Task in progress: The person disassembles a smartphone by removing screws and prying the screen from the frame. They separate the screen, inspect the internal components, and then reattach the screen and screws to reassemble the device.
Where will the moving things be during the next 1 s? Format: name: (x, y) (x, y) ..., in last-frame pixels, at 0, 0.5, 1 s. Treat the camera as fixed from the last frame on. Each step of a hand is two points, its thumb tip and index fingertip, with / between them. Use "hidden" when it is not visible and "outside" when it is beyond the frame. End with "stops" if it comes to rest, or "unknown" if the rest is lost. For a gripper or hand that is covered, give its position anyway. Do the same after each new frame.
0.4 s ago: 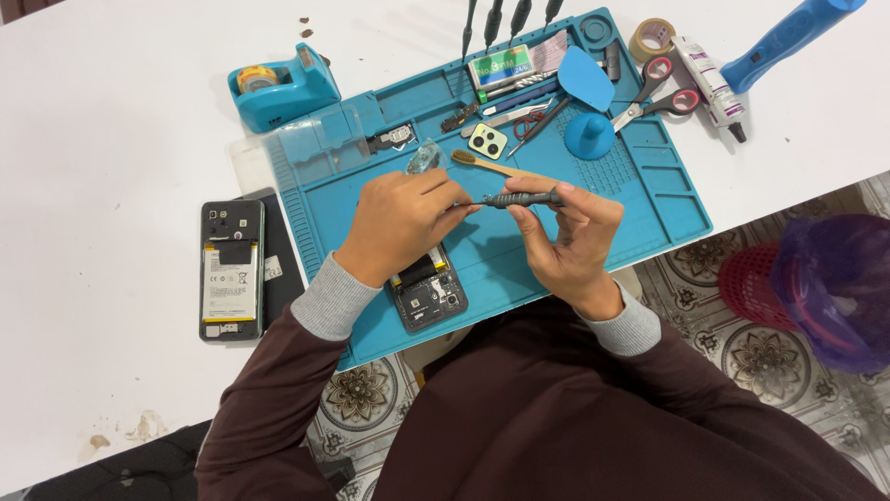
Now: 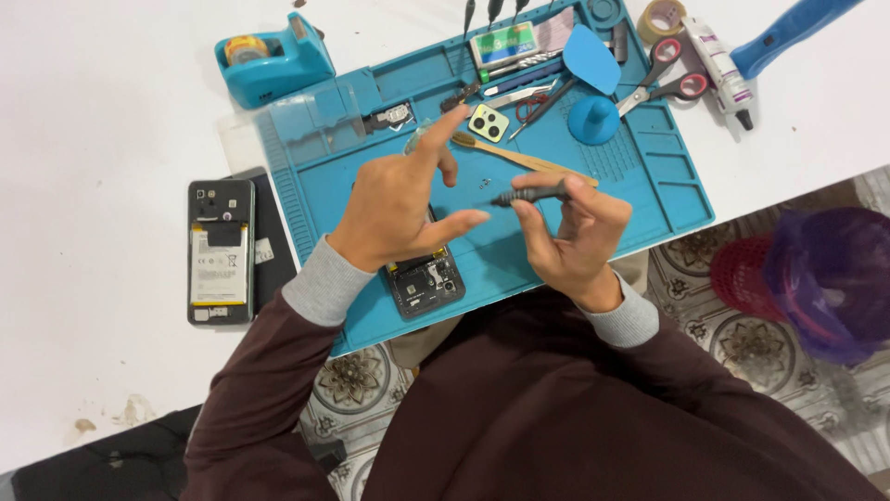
black precision screwdriver: (526, 196) (477, 275) (460, 286)
left hand: (480, 215)/(456, 121) (443, 154)/(429, 97) (450, 156)/(438, 107)
right hand: (517, 205)/(568, 182) (474, 284)/(490, 257) (471, 290)/(462, 279)

